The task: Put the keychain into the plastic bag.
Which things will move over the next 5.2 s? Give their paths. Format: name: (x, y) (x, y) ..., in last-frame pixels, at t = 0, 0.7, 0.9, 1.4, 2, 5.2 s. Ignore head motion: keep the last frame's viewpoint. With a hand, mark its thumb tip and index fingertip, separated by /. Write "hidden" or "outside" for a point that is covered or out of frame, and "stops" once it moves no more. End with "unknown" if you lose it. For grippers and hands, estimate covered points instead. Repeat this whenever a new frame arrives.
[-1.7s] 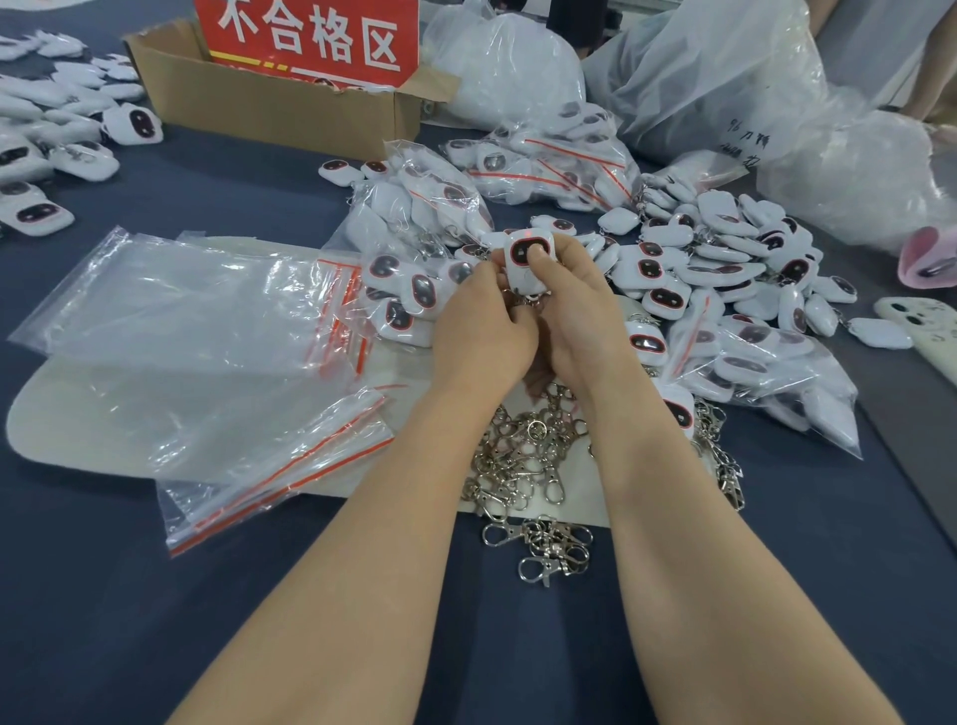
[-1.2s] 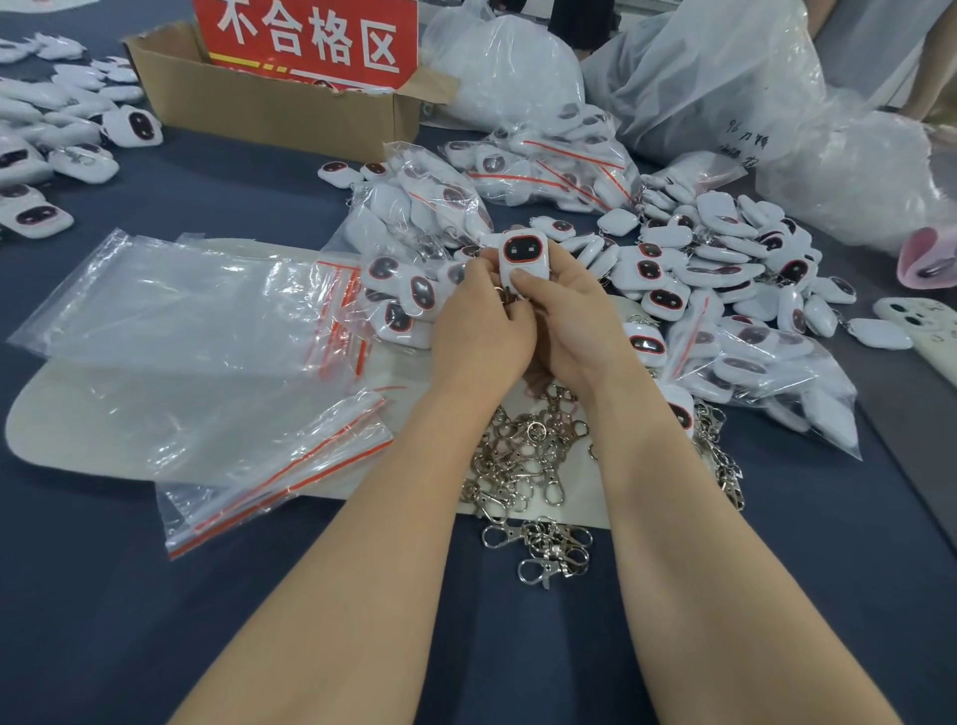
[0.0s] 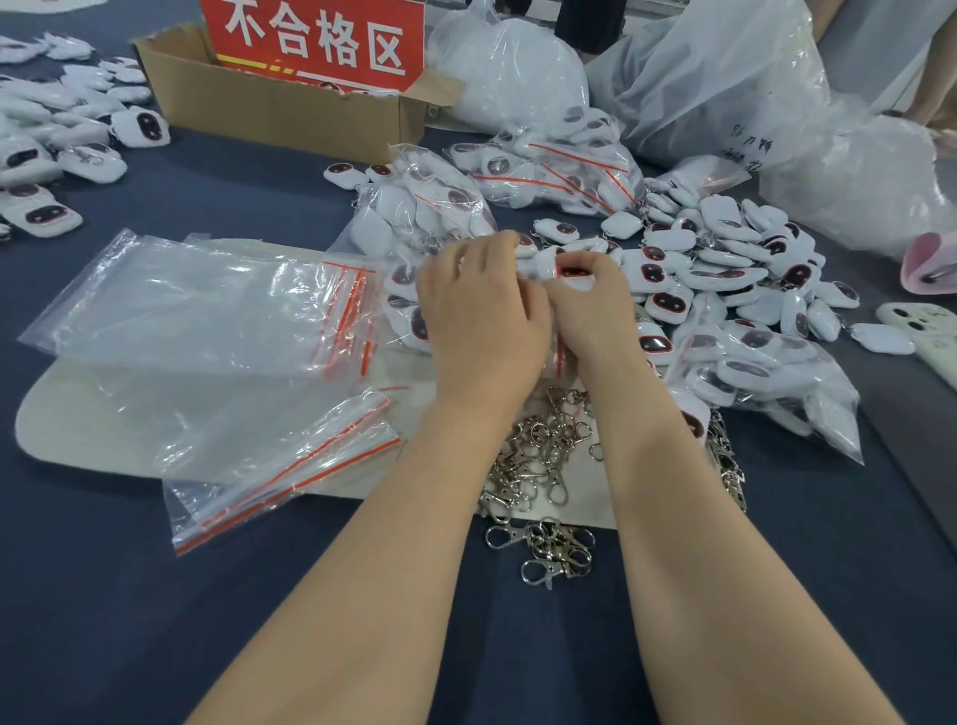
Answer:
clear zip bag with red seal, holding keychains: (441, 299) (466, 294) (475, 291) (474, 293) (477, 297) hidden
white keychain with dark oval face: (573, 274) (580, 276) (586, 275) (584, 276) (597, 277) hidden
left hand: (517, 272)/(507, 241) (536, 272)/(501, 276) (514, 295)/(450, 269) (500, 294)/(437, 267) (489, 304)/(414, 268) unknown
right hand: (540, 278)/(553, 257) (555, 284)/(563, 254) (562, 293)/(569, 255) (561, 293)/(567, 255) (568, 292)/(577, 253) unknown

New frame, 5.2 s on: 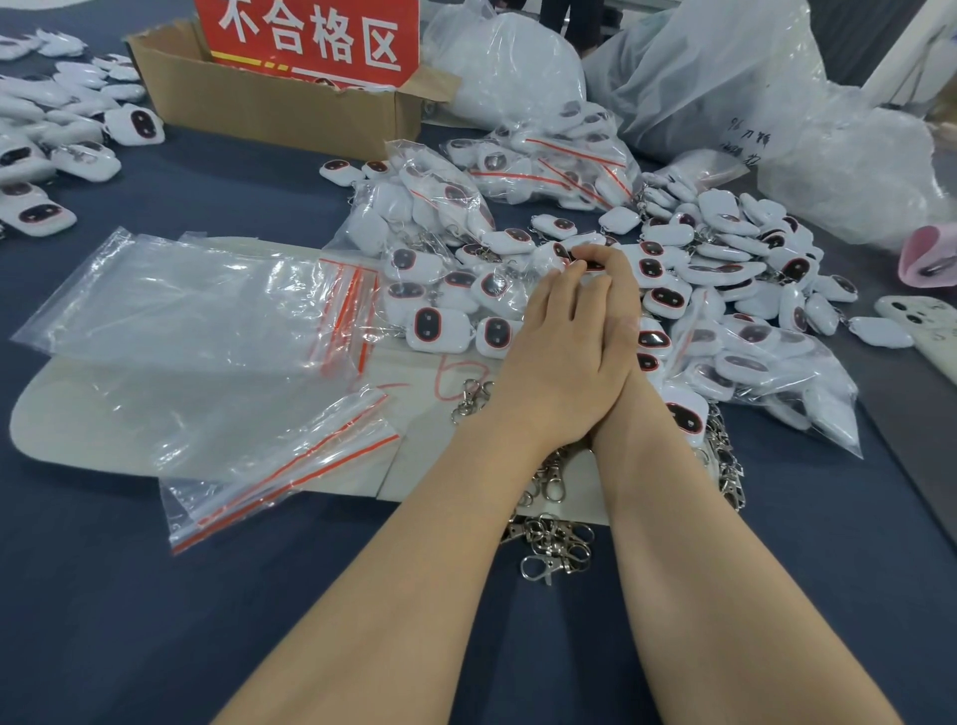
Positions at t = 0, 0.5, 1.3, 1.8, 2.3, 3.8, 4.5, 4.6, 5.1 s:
white keychain with dark oval face: hidden hidden hidden hidden hidden hidden (563, 266) (564, 265) (590, 236)

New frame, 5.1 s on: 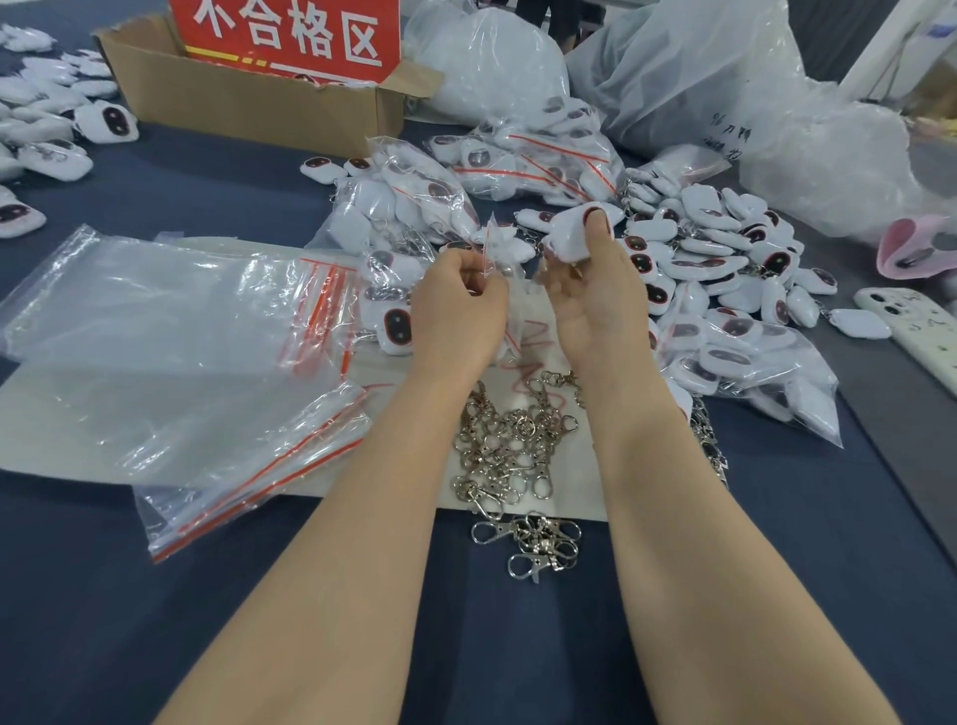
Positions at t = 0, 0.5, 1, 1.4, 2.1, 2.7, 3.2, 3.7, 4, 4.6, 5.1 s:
white keychain with dark oval face: (574, 232) (542, 254) (543, 243) (549, 172) hidden hidden hidden hidden hidden hidden hidden
white keychain with dark oval face: hidden hidden hidden hidden hidden hidden (582, 232) (571, 247) (561, 245) (550, 248) (562, 232)
left hand: (493, 265)/(491, 256) (495, 264)/(495, 257) (498, 263)/(497, 258) (517, 283)/(498, 263) (500, 236)/(495, 215) (508, 260)/(505, 246) stops
right hand: (581, 220)/(567, 228) (523, 239)/(517, 256) (527, 256)/(509, 245) (530, 178)/(522, 163) (508, 271)/(472, 268) (590, 296)/(611, 248) (580, 230)/(587, 217) (559, 235)/(580, 223) (547, 232)/(542, 238) (554, 234)/(531, 239) (551, 246)/(538, 234)

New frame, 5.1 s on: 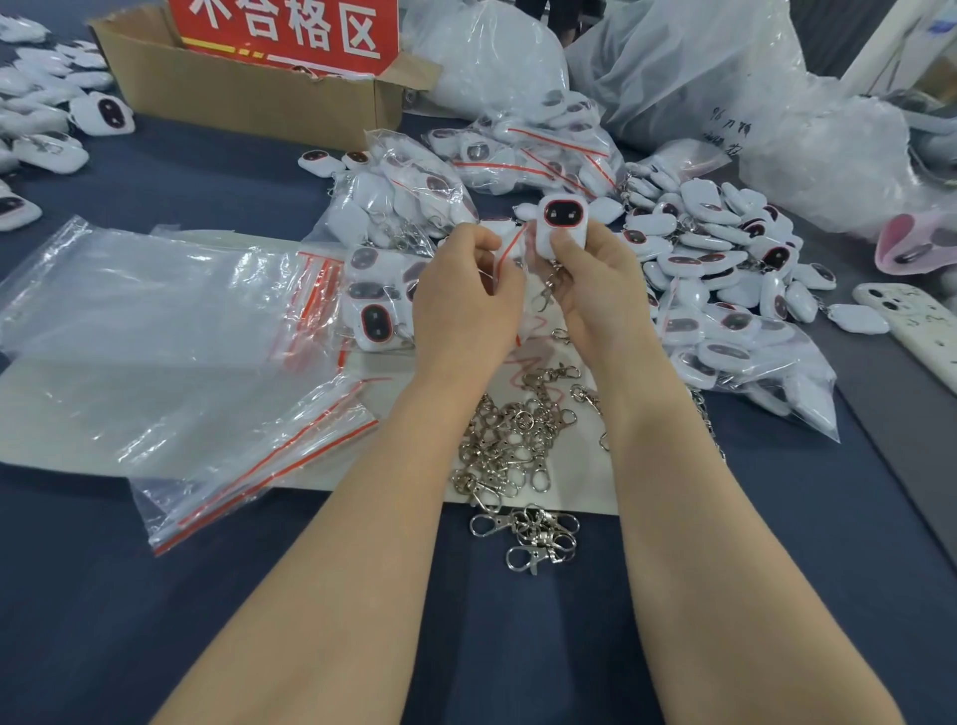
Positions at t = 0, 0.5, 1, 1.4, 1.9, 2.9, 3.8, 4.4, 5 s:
white keychain with dark oval face: (561, 226) (515, 227) hidden hidden hidden hidden hidden hidden hidden
white keychain with dark oval face: hidden hidden hidden hidden (570, 290) (568, 239) (553, 236) (557, 218) (504, 237)
left hand: (509, 253)/(504, 238) (474, 237)/(469, 221) (504, 242)/(499, 228) (506, 251)/(503, 232) (505, 249)/(501, 233) (506, 250)/(500, 234) (508, 251)/(499, 234) (509, 246)/(500, 234) (500, 228)/(495, 207)
right hand: (549, 239)/(536, 228) (503, 233)/(549, 209) (609, 255)/(603, 242) (574, 296)/(585, 284) (557, 300)/(589, 282) (575, 214)/(557, 215) (554, 226)/(531, 222) (545, 231)/(535, 215) (515, 273)/(508, 295)

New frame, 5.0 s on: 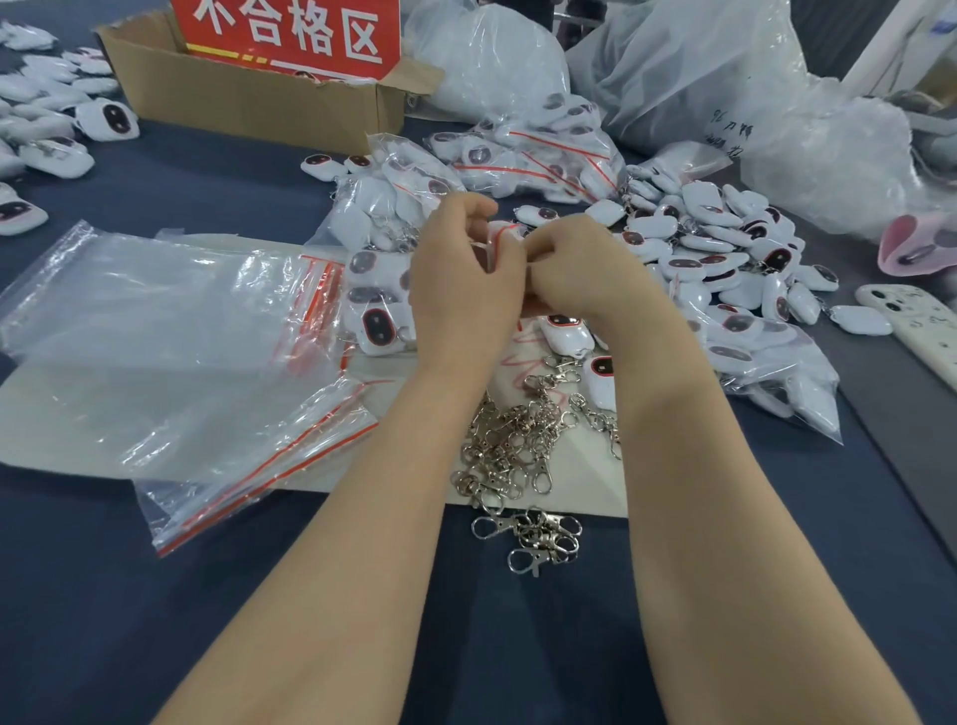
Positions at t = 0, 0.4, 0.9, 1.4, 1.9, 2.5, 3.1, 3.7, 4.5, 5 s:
white keychain with dark oval face: hidden hidden (574, 272) (589, 241) (539, 230) (535, 228) (535, 240) (527, 239) (512, 239) hidden
left hand: (501, 231)/(496, 210) (502, 240)/(500, 225) (508, 252)/(503, 241) (509, 252)/(503, 239) (514, 252)/(511, 216) (509, 252)/(505, 234) (509, 251)/(506, 238) (510, 257)/(507, 238) (490, 239)/(487, 223) (495, 220)/(497, 199)
right hand: (517, 275)/(509, 298) (540, 257)/(518, 252) (567, 270)/(573, 253) (603, 236)/(617, 212) (548, 215)/(538, 217) (525, 224)/(523, 220) (511, 237)/(514, 231) (529, 233)/(502, 227) (498, 233)/(530, 226) (507, 261)/(494, 254)

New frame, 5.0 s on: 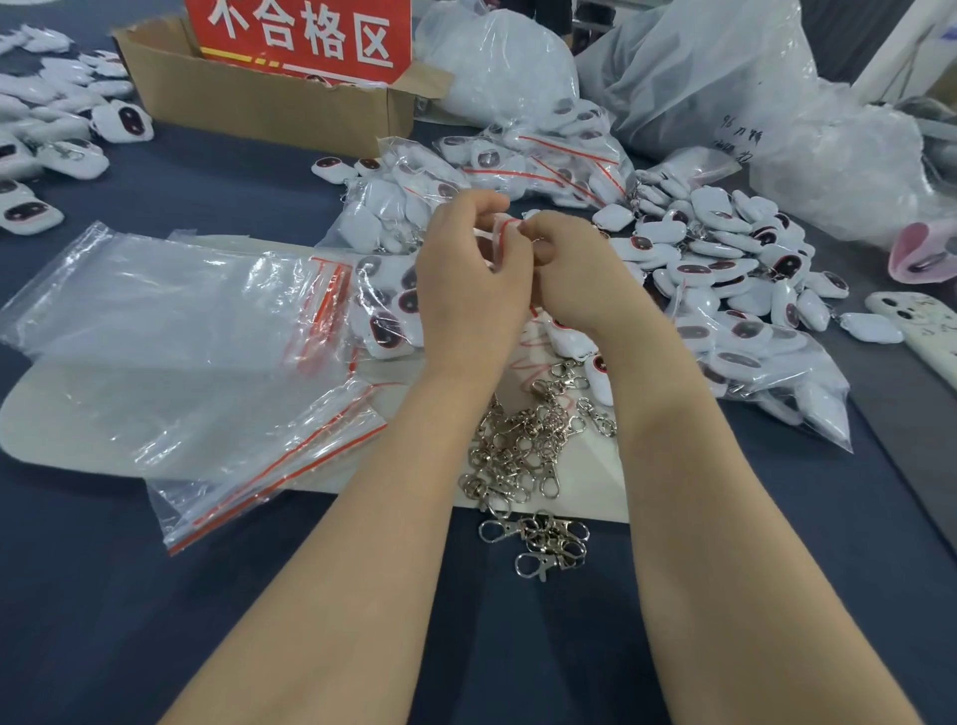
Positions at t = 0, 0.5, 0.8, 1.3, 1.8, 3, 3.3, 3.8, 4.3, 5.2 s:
clear zip bag with red seal, holding keychains: (413, 293) (495, 234) (512, 234) (523, 245) (526, 262) (520, 251) (516, 248) (516, 254) (518, 255) (523, 263)
left hand: (505, 223)/(507, 203) (478, 164)/(471, 146) (464, 181)/(468, 170) (482, 139)/(509, 172) (490, 165)/(496, 175) (469, 156)/(478, 175) (444, 150)/(464, 163) (461, 152)/(472, 167) (465, 149)/(474, 162) (478, 149)/(485, 160)
right hand: (516, 264)/(502, 257) (500, 234)/(495, 256) (553, 201)/(556, 149) (568, 174)/(581, 129) (518, 157)/(502, 162) (527, 168)/(530, 174) (547, 155)/(545, 156) (497, 146)/(495, 130) (497, 148)/(500, 152) (506, 147)/(492, 163)

